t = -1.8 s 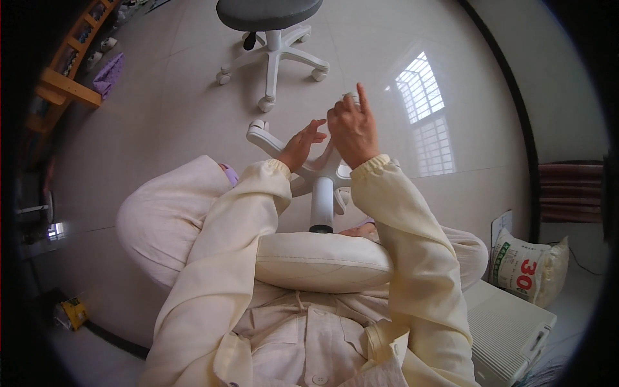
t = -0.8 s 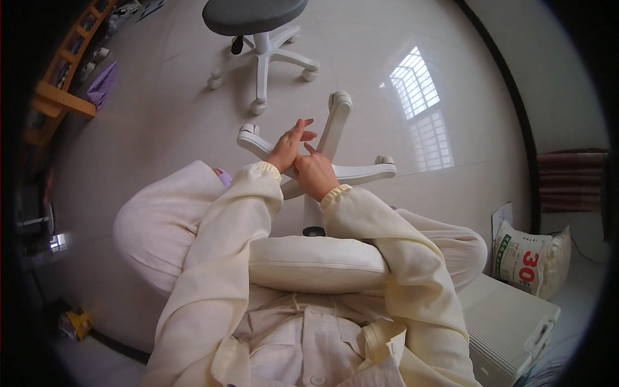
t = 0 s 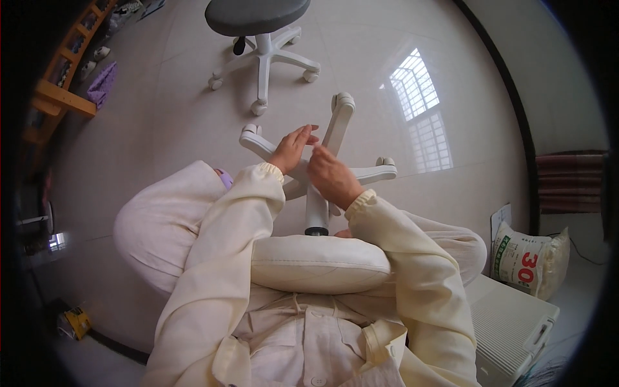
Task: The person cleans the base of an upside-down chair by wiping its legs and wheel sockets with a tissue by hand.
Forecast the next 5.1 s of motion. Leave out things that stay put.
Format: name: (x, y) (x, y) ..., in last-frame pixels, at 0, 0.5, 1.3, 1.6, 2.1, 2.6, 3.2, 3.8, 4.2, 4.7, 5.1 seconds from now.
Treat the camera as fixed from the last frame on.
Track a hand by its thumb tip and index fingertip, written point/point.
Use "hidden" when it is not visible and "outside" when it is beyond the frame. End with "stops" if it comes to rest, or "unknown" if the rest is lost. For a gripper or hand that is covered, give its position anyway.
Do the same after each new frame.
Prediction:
crumpled white tissue: (315, 147) (323, 140) (329, 170) (338, 184) (335, 171) (346, 171) (353, 167) (382, 161) (355, 168) (339, 169) (330, 165)
left hand: (307, 127)/(317, 129) (306, 127)/(318, 134) (311, 134)/(318, 145) (314, 147)/(318, 147) (317, 172)/(317, 152) stops
right hand: (317, 172)/(314, 163) (331, 164)/(325, 149) (325, 190)/(319, 181) (338, 193)/(336, 191) (345, 180)/(342, 173) (353, 176)/(351, 175) (361, 175)/(360, 172) (376, 171)/(375, 169) (351, 175)/(349, 174) (349, 176)/(347, 175) (337, 175)/(332, 170)

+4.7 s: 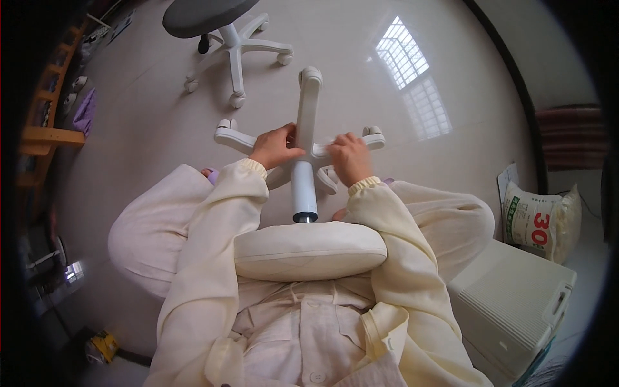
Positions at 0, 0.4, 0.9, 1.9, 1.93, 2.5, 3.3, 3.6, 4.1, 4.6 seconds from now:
crumpled white tissue: (326, 147) (316, 144) (318, 134) (354, 134) (337, 141) (318, 149) (361, 132) (316, 72) (308, 104) (298, 128)
left hand: (303, 153)/(298, 134) (301, 152)/(297, 134) (302, 153)/(299, 133) (304, 152)/(300, 134) (304, 152)/(300, 134) (302, 153)/(299, 134) (304, 153)/(301, 135) (305, 153)/(300, 136) (305, 155)/(302, 134) (304, 140)/(297, 114)
right hand: (338, 152)/(335, 152) (324, 154)/(319, 148) (318, 144)/(315, 141) (356, 142)/(355, 142) (343, 145)/(342, 144) (335, 154)/(334, 149) (360, 138)/(357, 134) (334, 89)/(320, 76) (320, 118)/(306, 108) (308, 135)/(304, 128)

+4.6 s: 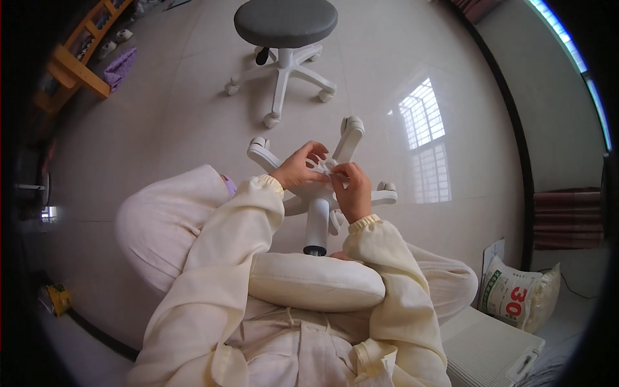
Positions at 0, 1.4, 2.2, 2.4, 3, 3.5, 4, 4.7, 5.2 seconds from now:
crumpled white tissue: (326, 167) (347, 148) (347, 150) (335, 178) (339, 173) (335, 162) (329, 166) (329, 161) (320, 182)
left hand: (327, 180)/(327, 154) (344, 139)/(340, 135) (345, 141)/(341, 139) (331, 167)/(328, 164) (334, 161)/(330, 157) (335, 155)/(331, 148) (326, 164)/(326, 158) (327, 160)/(323, 156) (323, 182)/(317, 173)
right hand: (333, 177)/(332, 170) (330, 179)/(333, 177) (322, 181)/(333, 176) (322, 183)/(333, 177) (315, 189)/(330, 175) (316, 196)/(334, 175) stops

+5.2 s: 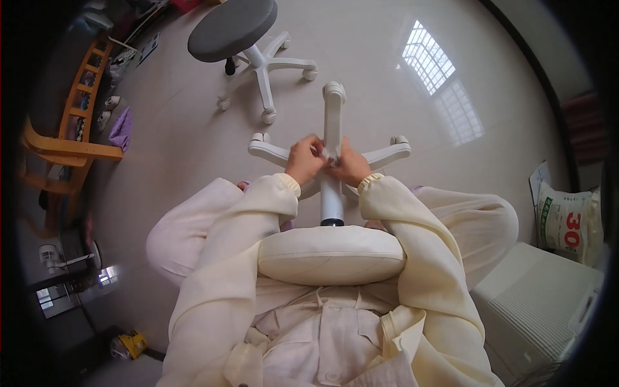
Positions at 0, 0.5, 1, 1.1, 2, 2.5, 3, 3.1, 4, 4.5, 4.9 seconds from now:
crumpled white tissue: (327, 157) (318, 168) (300, 159) (313, 158) (288, 157) (329, 163) (347, 224) (336, 222) (300, 227) (296, 146) (310, 156)
left hand: (330, 156)/(320, 149) (310, 166)/(313, 160) (297, 161)/(299, 156) (311, 165)/(312, 160) (283, 163)/(291, 154) (322, 165)/(325, 162) (331, 229)/(344, 224) (322, 226)/(333, 221) (284, 221)/(300, 227) (291, 154)/(297, 148) (302, 167)/(310, 160)

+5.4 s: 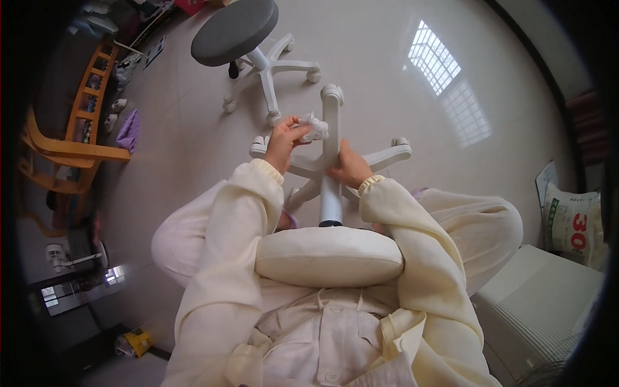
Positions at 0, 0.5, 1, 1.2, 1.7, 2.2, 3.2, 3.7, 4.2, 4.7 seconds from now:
crumpled white tissue: (313, 129) (330, 136) (326, 132) (332, 103) (329, 91) (341, 103) (324, 135) (340, 166) (352, 160) (359, 159)
white wheeled stool with cream seat: (331, 209) (328, 209) (336, 207) (339, 207) (340, 207) (343, 206) (341, 207) stops
left hand: (308, 127)/(308, 125) (323, 139)/(321, 137) (335, 148)/(335, 141) (339, 163)/(331, 141) (340, 166)/(331, 141) (343, 166)/(334, 141) (331, 174)/(334, 142) (335, 172)/(335, 141) (336, 164)/(332, 141) (337, 162)/(332, 142)
right hand: (327, 170)/(336, 146) (328, 154)/(344, 123) (338, 130)/(330, 122) (339, 115)/(330, 107) (334, 85)/(331, 83) (346, 108)/(348, 108) (333, 136)/(327, 132) (344, 168)/(344, 165) (362, 159)/(361, 160) (366, 158)/(367, 160)

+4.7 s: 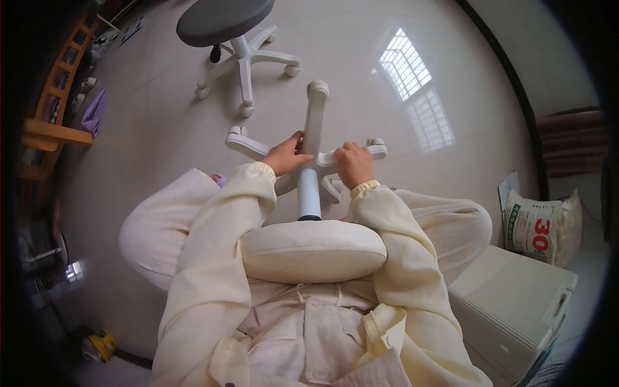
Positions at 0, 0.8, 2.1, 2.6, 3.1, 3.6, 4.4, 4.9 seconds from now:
crumpled white tissue: (334, 156) (369, 147) (383, 157) (368, 145) (332, 157) (319, 158) (368, 145) (381, 144)
right hand: (341, 155)/(341, 158) (367, 151)/(368, 153) (389, 150)/(390, 152) (375, 149)/(374, 146) (344, 155)/(343, 154) (328, 159)/(326, 157) (372, 148)/(369, 143) (388, 145)/(387, 144)

